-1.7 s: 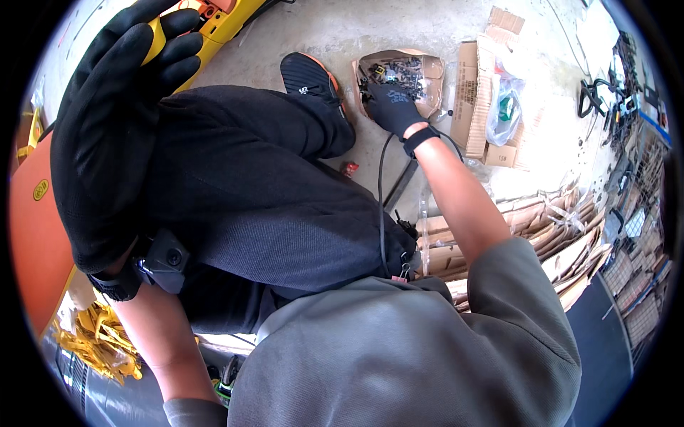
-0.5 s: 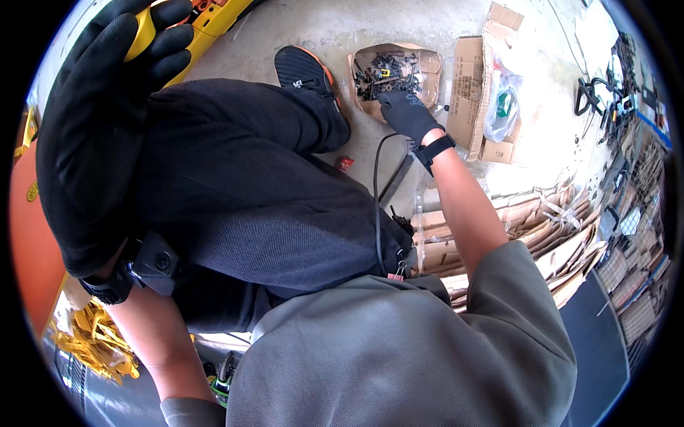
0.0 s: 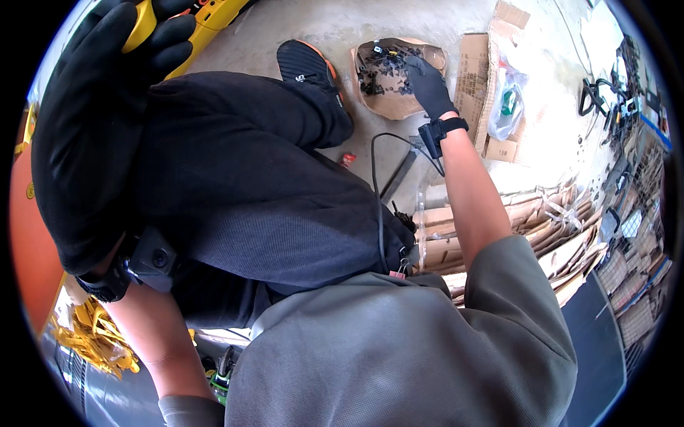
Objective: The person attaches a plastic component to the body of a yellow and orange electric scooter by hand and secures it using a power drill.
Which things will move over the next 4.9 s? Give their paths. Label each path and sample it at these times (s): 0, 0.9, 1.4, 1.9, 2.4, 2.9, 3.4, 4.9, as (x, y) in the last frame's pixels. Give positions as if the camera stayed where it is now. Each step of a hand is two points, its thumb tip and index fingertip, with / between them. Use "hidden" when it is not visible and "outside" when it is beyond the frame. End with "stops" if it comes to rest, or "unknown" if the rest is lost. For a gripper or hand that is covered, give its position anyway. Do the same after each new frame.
small yellow plastic part: (140, 26) (139, 21) (135, 24) (130, 29) (136, 28) (128, 32) (132, 29) (141, 14)
left hand: (100, 31)/outside (103, 29)/outside (99, 51)/(121, 23) (95, 20)/outside (103, 17)/outside (99, 20)/outside (103, 20)/outside (115, 42)/(136, 7)
right hand: (408, 69)/(402, 63) (394, 73)/(392, 72) (380, 70)/(377, 67) (364, 98)/(360, 96) (380, 91)/(394, 82) (363, 93)/(369, 89) (378, 84)/(397, 79) (406, 70)/(408, 56)

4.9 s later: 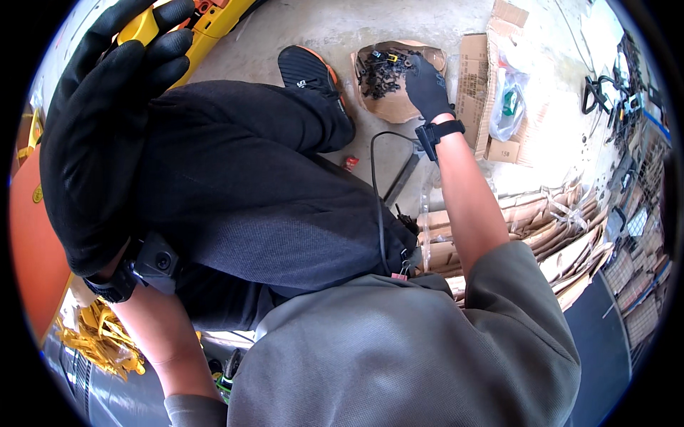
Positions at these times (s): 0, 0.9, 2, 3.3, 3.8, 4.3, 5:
small yellow plastic part: (140, 28) (144, 27) (144, 31) (85, 119) hidden hidden hidden
left hand: (116, 56)/(136, 20) (128, 46)/(151, 9) (128, 47)/(151, 8) (91, 115)/(90, 105) (137, 125)/(139, 121) (132, 120)/(130, 113) unknown
right hand: (407, 73)/(408, 59) (390, 82)/(395, 63) (377, 100)/(380, 94) (326, 54)/(322, 41) (364, 86)/(364, 81) (364, 82)/(365, 79) (375, 88)/(377, 86)

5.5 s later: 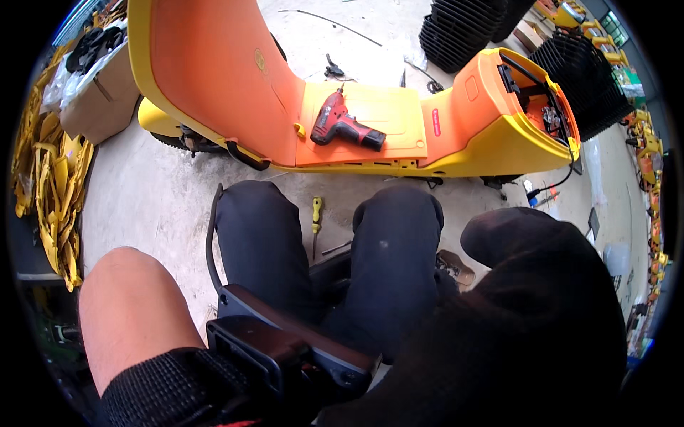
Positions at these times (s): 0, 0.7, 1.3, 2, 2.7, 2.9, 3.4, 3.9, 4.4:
left hand: (422, 318)/(465, 295) (201, 304)/(294, 224) unknown
right hand: (430, 273)/(430, 269) (427, 271)/(429, 271) (515, 186)/(517, 171) (392, 88)/(387, 67) (250, 172)/(242, 156) (232, 192)/(225, 181) (241, 197)/(243, 194) (301, 225)/(310, 228) (165, 209)/(171, 209)

